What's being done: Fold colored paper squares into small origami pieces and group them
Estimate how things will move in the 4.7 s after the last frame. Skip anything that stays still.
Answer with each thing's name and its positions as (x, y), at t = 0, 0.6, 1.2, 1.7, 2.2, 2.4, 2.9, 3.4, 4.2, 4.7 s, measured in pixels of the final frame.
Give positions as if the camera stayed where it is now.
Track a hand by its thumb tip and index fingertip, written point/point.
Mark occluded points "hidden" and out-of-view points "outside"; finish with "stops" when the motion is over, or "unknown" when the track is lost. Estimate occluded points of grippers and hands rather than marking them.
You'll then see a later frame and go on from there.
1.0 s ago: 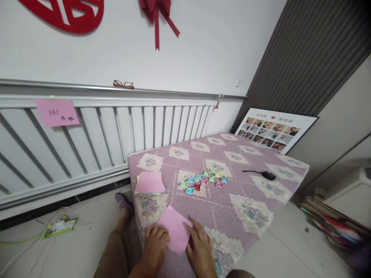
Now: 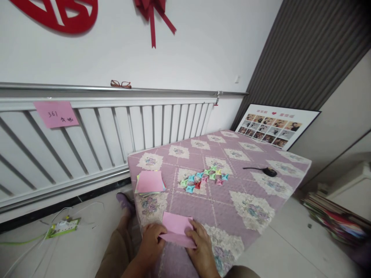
left hand: (160, 239)/(167, 236) (160, 230)/(158, 209) (162, 231)/(168, 225) (165, 232)/(170, 227) (164, 233)/(169, 224) (163, 233)/(168, 223) (164, 233)/(167, 222) (163, 240)/(167, 224) (164, 239)/(167, 237) (158, 228)/(159, 231)
right hand: (188, 240)/(185, 235) (187, 231)/(186, 231) (187, 229)/(188, 234) (189, 230)/(189, 228) (166, 244)/(164, 223) (164, 250)/(164, 223) (188, 245)/(192, 227) (173, 238)/(169, 230) (174, 239)/(169, 237) (175, 235)/(175, 237)

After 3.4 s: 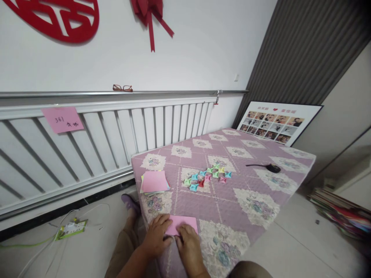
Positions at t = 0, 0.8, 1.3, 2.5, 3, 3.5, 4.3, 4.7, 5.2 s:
left hand: (169, 238)/(173, 222) (171, 236)/(174, 234) (164, 226)/(166, 228) (169, 225)/(172, 226) (163, 237)/(170, 228) (167, 239)/(169, 226) (174, 234)/(177, 222) (173, 232)/(177, 221) (175, 227)/(176, 229)
right hand: (180, 236)/(175, 228) (181, 236)/(176, 234) (181, 232)/(181, 234) (182, 230)/(183, 228) (183, 231)/(183, 230) (188, 236)/(186, 235) (192, 235)/(188, 229) (184, 238)/(181, 231) (186, 234)/(183, 234)

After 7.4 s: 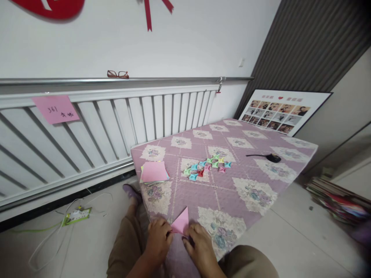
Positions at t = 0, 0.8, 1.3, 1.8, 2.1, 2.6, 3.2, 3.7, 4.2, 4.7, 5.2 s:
pink origami paper sheet: (181, 223) (180, 222) (182, 221) (180, 223) (182, 227) (184, 226) (177, 228) (178, 241) (177, 236) (177, 230) (181, 232)
left hand: (169, 231)/(172, 234) (168, 226)/(166, 230) (172, 230)/(176, 227) (162, 241)/(172, 229) (160, 242)/(168, 229) (179, 238)/(181, 234) (173, 227)/(175, 234) (176, 244)/(180, 245) (176, 236)/(177, 229) (183, 239)/(185, 235) (179, 231)/(182, 229)
right hand: (189, 238)/(186, 238) (185, 225)/(186, 229) (186, 226)/(187, 228) (185, 227)/(188, 220) (186, 233)/(186, 231) (184, 234)/(181, 225) (200, 235)/(196, 228) (188, 243)/(187, 248) (183, 239)/(182, 245) (185, 236)/(184, 241) (189, 233)/(186, 237)

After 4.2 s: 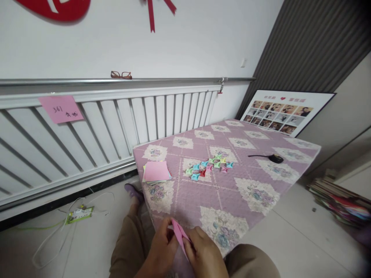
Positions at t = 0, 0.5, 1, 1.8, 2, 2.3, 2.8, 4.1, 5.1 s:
pink origami paper sheet: (180, 234) (180, 228) (184, 231) (186, 237) (185, 239) (185, 241) (186, 242) (185, 240) (186, 228)
left hand: (180, 234)/(180, 228) (187, 237)/(188, 233) (182, 230)/(185, 227) (179, 226)/(182, 227) (176, 231)/(182, 229) (174, 233)/(182, 232) (179, 243)/(183, 235) outside/(187, 249) (171, 257)/(174, 249)
right hand: (186, 237)/(185, 243) (188, 235)/(187, 239) (192, 232)/(189, 236) (192, 231)/(188, 225) (194, 237)/(188, 233) (195, 240)/(187, 235) (197, 244)/(188, 235) (190, 217)/(189, 212) (192, 220)/(194, 228)

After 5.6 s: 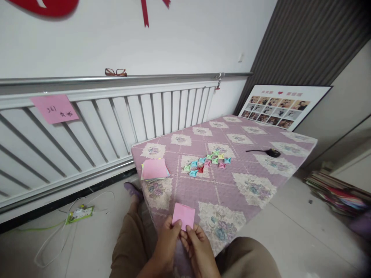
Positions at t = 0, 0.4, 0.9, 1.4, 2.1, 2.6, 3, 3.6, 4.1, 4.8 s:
pink origami paper sheet: (184, 216) (183, 230) (182, 229) stops
left hand: (181, 218)/(183, 220) (178, 229)/(180, 228) (175, 228)/(178, 220) (173, 228)/(178, 219) (174, 228)/(178, 221) (174, 225)/(177, 227) (174, 226)/(177, 229) (173, 228)/(177, 230) (176, 235)/(180, 232) (169, 250)/(180, 237)
right hand: (186, 225)/(187, 229) (192, 230)/(193, 217) (190, 233)/(187, 221) (189, 232)/(187, 220) (190, 232)/(188, 227) (191, 233)/(186, 230) (191, 233)/(187, 224) (192, 233)/(188, 233) (194, 238)/(185, 233) (188, 231)/(190, 229)

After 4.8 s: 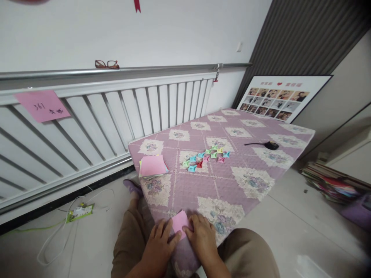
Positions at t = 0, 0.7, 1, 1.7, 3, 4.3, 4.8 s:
left hand: (170, 246)/(180, 233) (175, 226)/(176, 214) (176, 227)/(176, 216) (175, 223)/(177, 220) (173, 227)/(172, 231) (169, 224)/(169, 228) (171, 232)/(174, 227)
right hand: (188, 226)/(189, 224) (188, 226)/(189, 221) (188, 227)/(189, 219) (186, 224)/(185, 224) (188, 227)/(190, 232) (180, 237)/(176, 222) (182, 232)/(177, 218)

